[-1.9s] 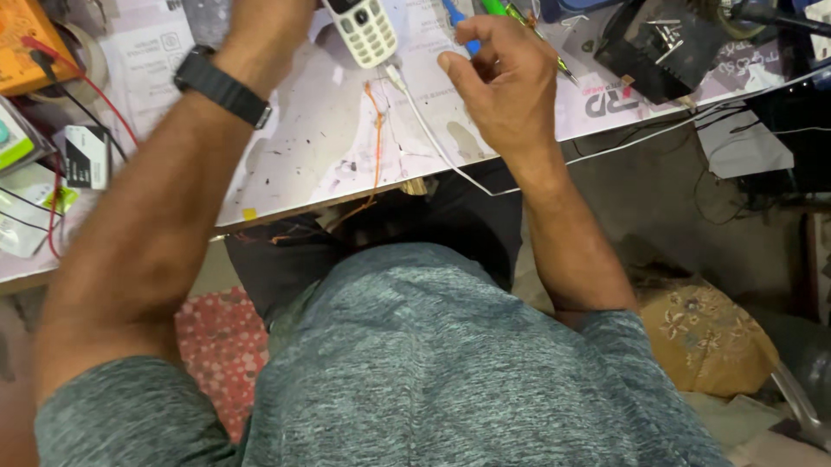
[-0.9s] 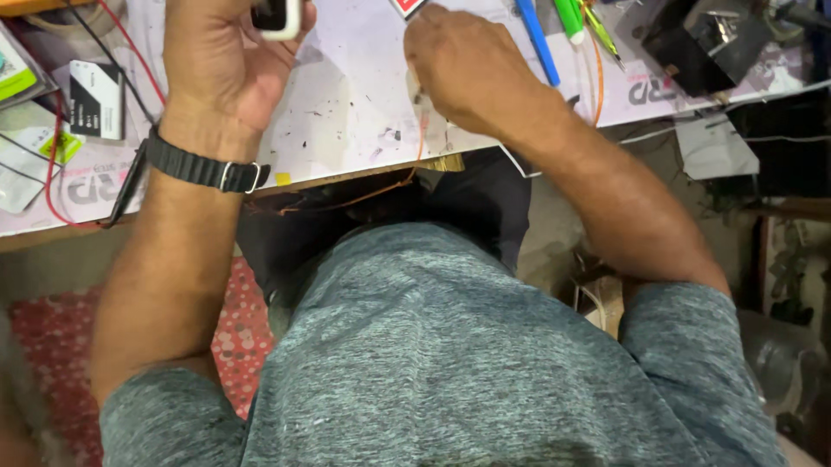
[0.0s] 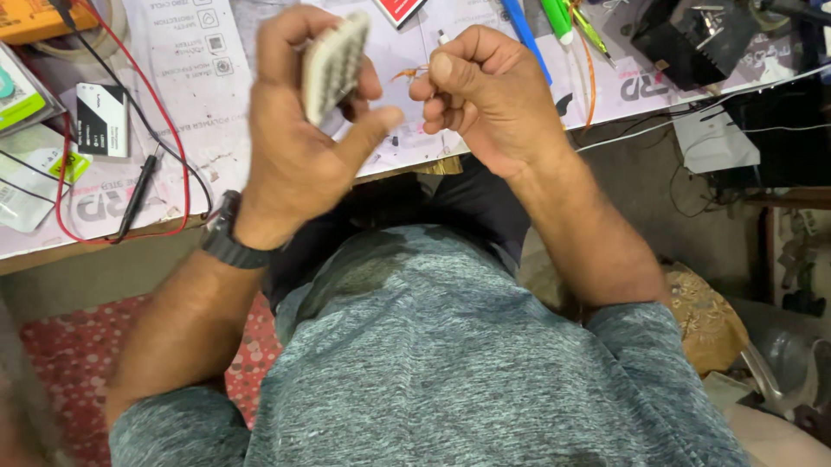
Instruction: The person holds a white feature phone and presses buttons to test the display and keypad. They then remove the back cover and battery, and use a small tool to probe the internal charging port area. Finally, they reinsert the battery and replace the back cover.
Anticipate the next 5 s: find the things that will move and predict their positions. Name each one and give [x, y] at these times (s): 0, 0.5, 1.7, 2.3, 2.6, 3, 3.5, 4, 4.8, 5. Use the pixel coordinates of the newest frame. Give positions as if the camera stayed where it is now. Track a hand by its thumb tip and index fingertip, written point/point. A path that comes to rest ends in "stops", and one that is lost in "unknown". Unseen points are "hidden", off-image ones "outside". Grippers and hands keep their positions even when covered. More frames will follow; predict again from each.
white feature phone: [335, 67] [374, 78] [365, 109] [368, 117] [367, 111] [369, 114] [375, 116] [379, 118] [385, 120] [385, 123]
small metal pin on orange string: [408, 74] [408, 96] [403, 113] [396, 117] [387, 112] [397, 114] [401, 120] [407, 123] [412, 126] [412, 130]
left hand: [397, 113]/[333, 38] [405, 101]/[358, 36] [370, 111]/[357, 83] [377, 114]/[362, 87] [379, 112]/[364, 82] [386, 109]/[375, 84] [389, 115]/[377, 88] [389, 116]/[377, 88] [394, 120]/[381, 91] [392, 122]/[381, 93]
right hand: [448, 60]/[446, 67] [421, 89]/[429, 92] [406, 86]/[413, 86] [393, 91]/[409, 86] [387, 96]/[401, 85] [389, 85]/[407, 81] [391, 90]/[406, 89] [396, 88]/[416, 92] [405, 91]/[419, 94] [405, 96]/[419, 95]

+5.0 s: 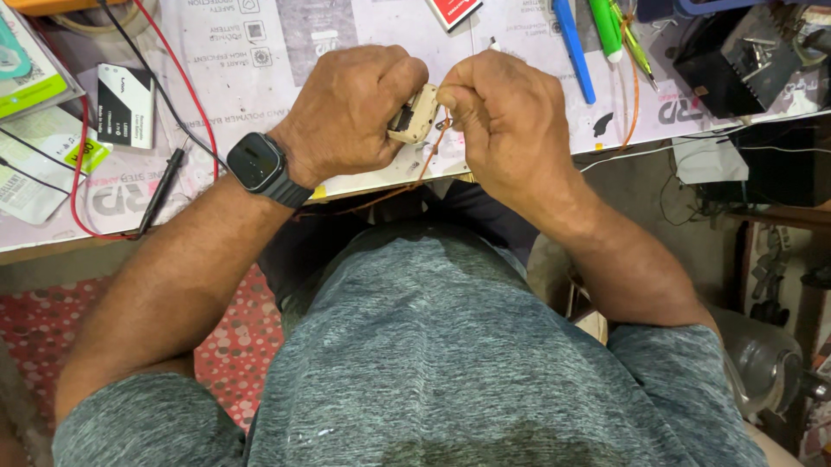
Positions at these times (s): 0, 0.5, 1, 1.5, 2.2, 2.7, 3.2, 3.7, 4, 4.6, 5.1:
small metal pin on orange string: [445, 123] [446, 124] [447, 135] [451, 128] [451, 130] [448, 124] [447, 142] [446, 131] [447, 137] [461, 140] [447, 128]
left hand: [420, 112]/[413, 81] [423, 109]/[413, 81] [415, 117]/[410, 89] [415, 118]/[408, 91] [412, 118]/[412, 91] [412, 113]/[412, 89] [414, 119]/[411, 95] [410, 117]/[412, 89] [419, 120]/[416, 93] stops
right hand: [443, 87]/[458, 88] [443, 82]/[457, 90] [445, 93]/[455, 103] [447, 98]/[461, 97] [449, 99]/[461, 104] [444, 101]/[460, 93] [444, 99]/[451, 109] [442, 101]/[456, 102] [447, 105]/[459, 105] [467, 99]/[472, 114] [455, 87]/[461, 100]

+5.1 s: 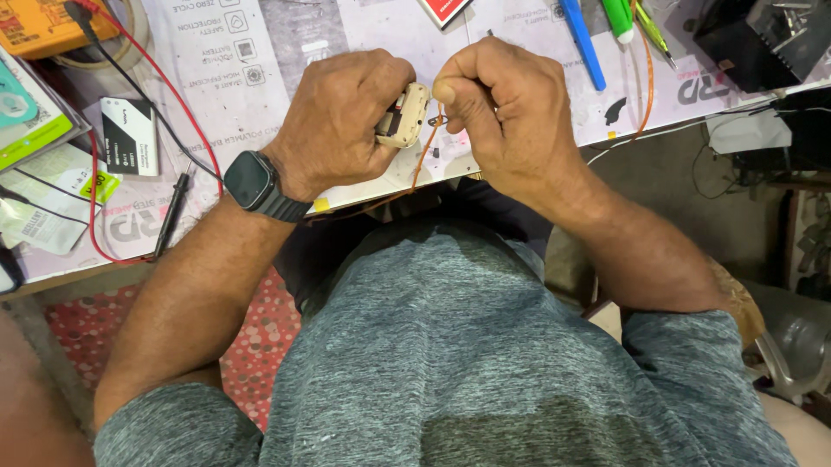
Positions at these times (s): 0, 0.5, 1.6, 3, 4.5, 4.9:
left hand: [416, 111]/[402, 92] [412, 116]/[402, 89] [415, 113]/[399, 89] [397, 108]/[396, 82] stops
right hand: [442, 77]/[450, 91] [438, 80]/[450, 94] [434, 80]/[444, 91] [433, 76]/[439, 86] [426, 90]/[432, 105] [431, 79]/[437, 93]

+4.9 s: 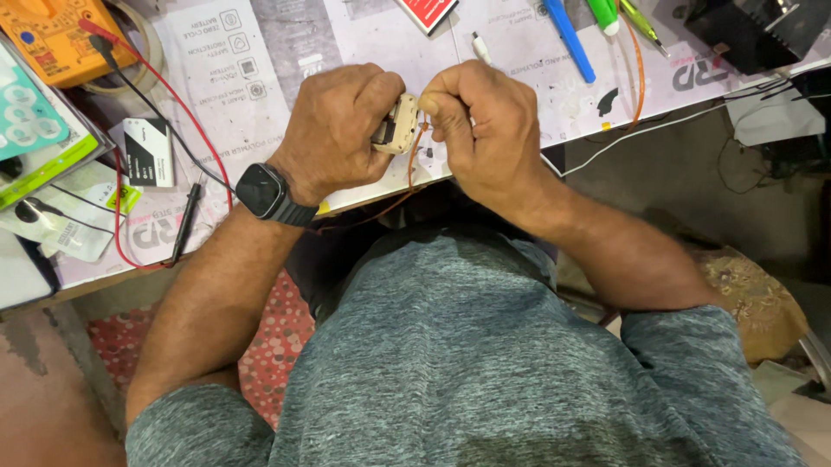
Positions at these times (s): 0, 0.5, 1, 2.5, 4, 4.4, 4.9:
small metal pin on orange string: [423, 127] [423, 130] [433, 145] [430, 146] [430, 132] stops
right hand: [429, 87]/[437, 100] [429, 95]/[436, 105] [427, 102]/[434, 116] [426, 105]/[434, 118] [426, 104]/[441, 108] [427, 102]/[440, 107] [423, 109]/[440, 106]

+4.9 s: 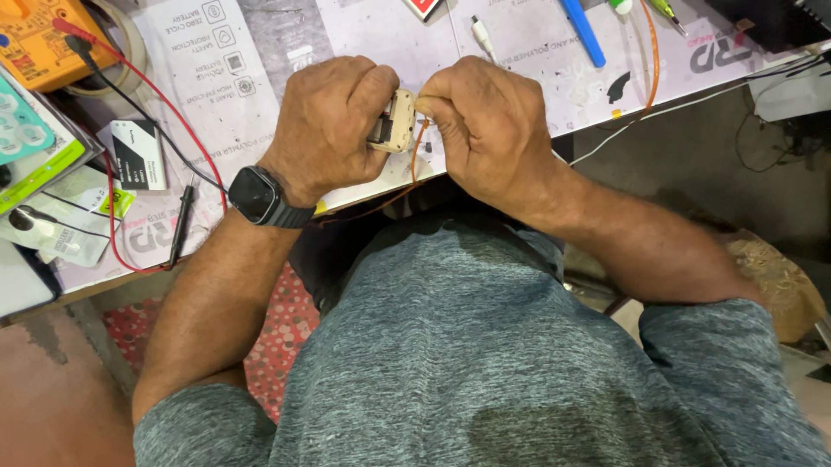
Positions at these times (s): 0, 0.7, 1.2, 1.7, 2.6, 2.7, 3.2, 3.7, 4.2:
small metal pin on orange string: [425, 123] [424, 122] [427, 126] [430, 132] [436, 141] [438, 143] stops
right hand: [416, 99]/[433, 95] [413, 94]/[432, 92] [417, 97]/[435, 99] [422, 97]/[435, 98] [430, 101]/[437, 112] [432, 101]/[438, 111] [432, 104]/[438, 116] stops

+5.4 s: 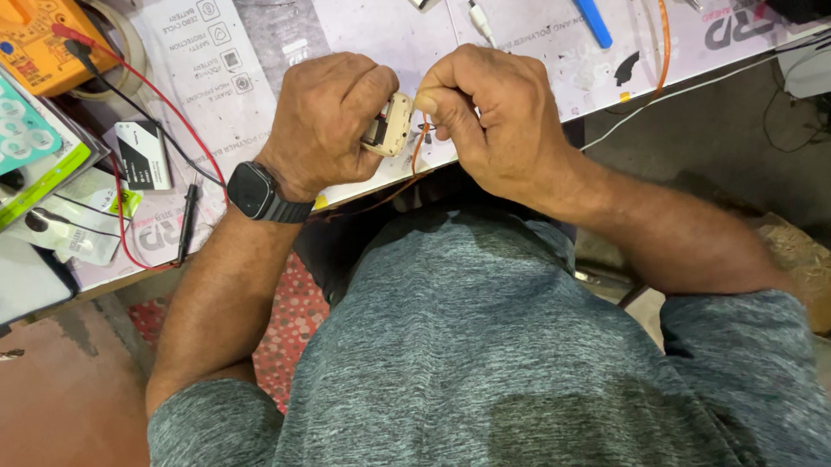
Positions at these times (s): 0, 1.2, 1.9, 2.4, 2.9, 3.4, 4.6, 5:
white feature phone: [388, 126] [389, 127] [395, 127] [396, 128] [399, 133] [383, 133] outside [431, 236]
small metal pin on orange string: [425, 128] [424, 141] [427, 138] [433, 143] [437, 148] [468, 87] [451, 62] [451, 62]
left hand: [398, 114]/[388, 87] [391, 120]/[383, 93] [390, 122]/[387, 90] [389, 125]/[388, 92] [387, 121]/[392, 89] [379, 121]/[379, 90] [423, 293]/[430, 304] [431, 156]/[406, 121]
right hand: [418, 92]/[433, 102] [414, 103]/[426, 113] [419, 103]/[432, 113] [427, 102]/[431, 115] [437, 103]/[440, 121] [526, 9]/[518, 5] [351, 332]/[297, 309] [395, 187]/[453, 121]

